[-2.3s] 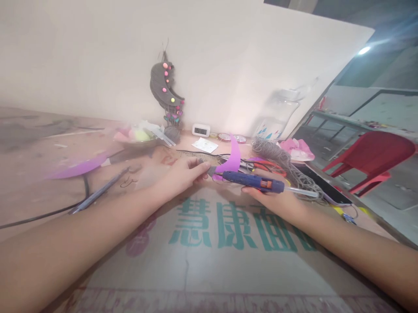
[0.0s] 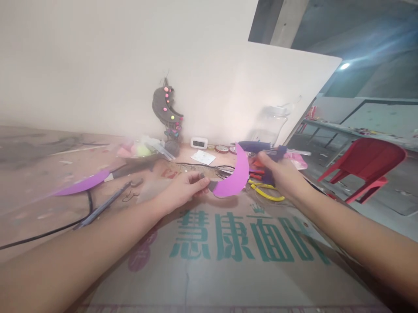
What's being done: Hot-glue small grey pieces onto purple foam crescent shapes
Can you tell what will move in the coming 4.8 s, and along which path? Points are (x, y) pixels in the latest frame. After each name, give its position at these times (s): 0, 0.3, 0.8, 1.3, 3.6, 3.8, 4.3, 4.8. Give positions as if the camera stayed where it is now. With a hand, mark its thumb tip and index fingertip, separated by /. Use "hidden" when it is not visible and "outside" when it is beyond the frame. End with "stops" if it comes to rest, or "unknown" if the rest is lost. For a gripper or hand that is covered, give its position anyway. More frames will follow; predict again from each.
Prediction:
purple foam crescent with grey tip: (239, 177) (239, 177) (229, 168) (222, 161) (238, 175) (239, 176) (242, 183) (235, 173)
dark blue hot glue gun: (263, 150) (226, 142) (216, 151) stops
left hand: (212, 179)/(204, 191) (213, 181)/(205, 190) (208, 174)/(202, 185) (207, 173)/(203, 180) (213, 181)/(207, 193) (213, 182)/(207, 193) (215, 186)/(209, 196) (212, 181)/(206, 192)
right hand: (257, 151)/(251, 158) (222, 151)/(224, 152) (231, 157)/(225, 155) (218, 196)/(219, 201) (232, 177)/(221, 161) (229, 186)/(217, 166) (223, 185)/(222, 184) (229, 185)/(224, 172)

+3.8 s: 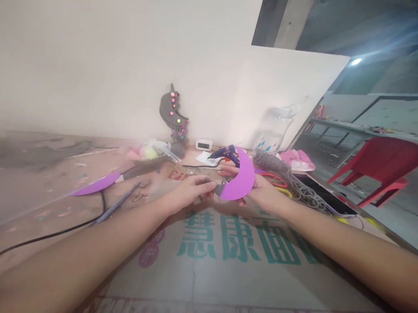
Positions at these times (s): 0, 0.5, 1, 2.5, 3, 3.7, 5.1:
purple foam crescent with grey tip: (244, 178) (247, 185) (240, 176) (233, 168) (236, 169) stops
left hand: (219, 184)/(212, 195) (220, 188)/(214, 198) (218, 183)/(211, 193) (218, 184)/(213, 191) (220, 187)/(218, 186) unknown
right hand: (234, 188)/(222, 169) (228, 187)/(227, 186) (234, 187)/(229, 174) unknown

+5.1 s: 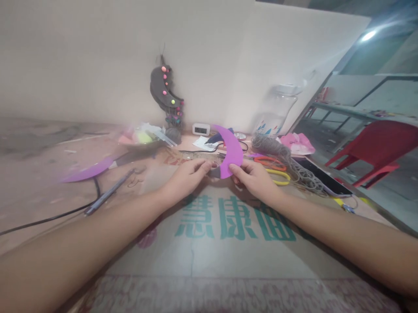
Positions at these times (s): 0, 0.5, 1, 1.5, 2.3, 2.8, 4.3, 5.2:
purple foam crescent with grey tip: (234, 153) (235, 150) (235, 151) (234, 150) (237, 149) (242, 157) (215, 193) (215, 192)
dark blue hot glue gun: (216, 138) (216, 138) (216, 138) (216, 138) (216, 138) (216, 138) (216, 138) (224, 135)
right hand: (229, 166)/(237, 179) (229, 165)/(235, 175) (228, 166)/(235, 175) (228, 166)/(235, 175) (231, 165)/(234, 170) (232, 169)/(232, 169) (231, 178)/(224, 175) (233, 146)/(232, 136)

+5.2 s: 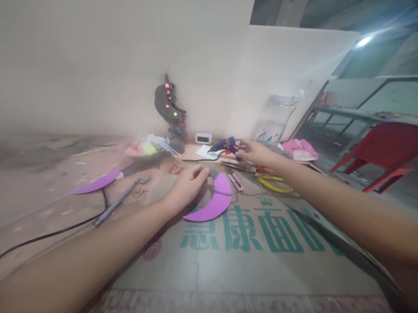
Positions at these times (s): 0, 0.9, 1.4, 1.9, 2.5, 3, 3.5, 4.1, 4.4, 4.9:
dark blue hot glue gun: (226, 145) (245, 142) (253, 176) (250, 182) (249, 183) (249, 183) (250, 183) (251, 180) stops
right hand: (235, 155)/(234, 145) (239, 154)/(237, 155) (247, 184)/(249, 181) (243, 188)/(245, 188) (241, 188)/(244, 188) (242, 188)/(244, 188) (243, 188)/(245, 188) (244, 186)/(246, 185) (245, 185)/(247, 182) (245, 182)/(247, 179)

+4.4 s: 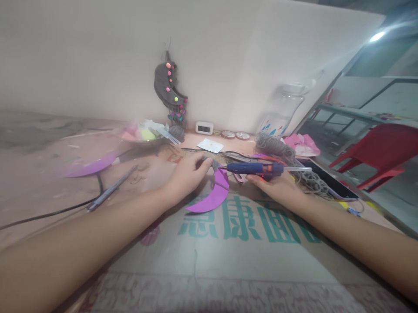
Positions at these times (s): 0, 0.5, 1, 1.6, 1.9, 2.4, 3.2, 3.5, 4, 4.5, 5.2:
purple foam crescent with grey tip: (218, 196) (218, 197) (218, 194) (219, 197) (220, 197) (219, 192) (217, 194) (218, 195) (220, 201) (222, 204) (223, 210)
dark blue hot glue gun: (255, 169) (255, 167) (257, 161) (243, 131) (227, 137) stops
left hand: (211, 160)/(205, 170) (211, 160)/(206, 170) (211, 160)/(206, 170) (212, 162)/(207, 172) (213, 163)/(207, 173) (210, 159)/(205, 170) (209, 160)/(204, 171) (210, 161)/(205, 171) (215, 164)/(210, 175) (217, 167)/(210, 178) (224, 173)/(216, 185)
right hand: (246, 176)/(248, 173) (246, 173)/(248, 170) (250, 167)/(252, 170) (239, 141)/(238, 141) (228, 143)/(228, 142) (240, 158)/(237, 143) (239, 185)/(237, 190) (255, 156)/(252, 151) (232, 181)/(229, 152) (236, 175)/(235, 176) (235, 175)/(234, 176)

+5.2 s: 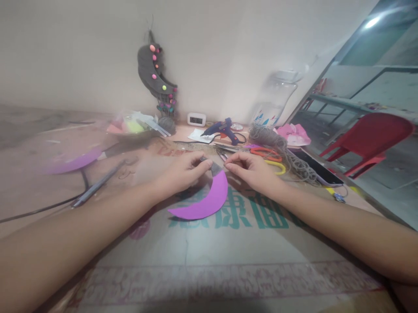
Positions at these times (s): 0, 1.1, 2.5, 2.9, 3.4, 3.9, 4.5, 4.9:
purple foam crescent with grey tip: (214, 201) (218, 190) (229, 207) (229, 212) (232, 212) (229, 187) (230, 204) (230, 207)
left hand: (215, 164)/(207, 177) (210, 153)/(202, 165) (218, 172)/(212, 179) (219, 177)/(212, 186) (220, 177)/(215, 184) (213, 160)/(209, 167) (219, 171)/(214, 178) (219, 173)/(214, 180)
right hand: (226, 165)/(226, 167) (240, 151)/(238, 156) (227, 168)/(226, 167) (226, 168)/(229, 174) (223, 169)/(222, 173) (227, 163)/(231, 172) (227, 167)/(222, 150) (224, 171)/(225, 167)

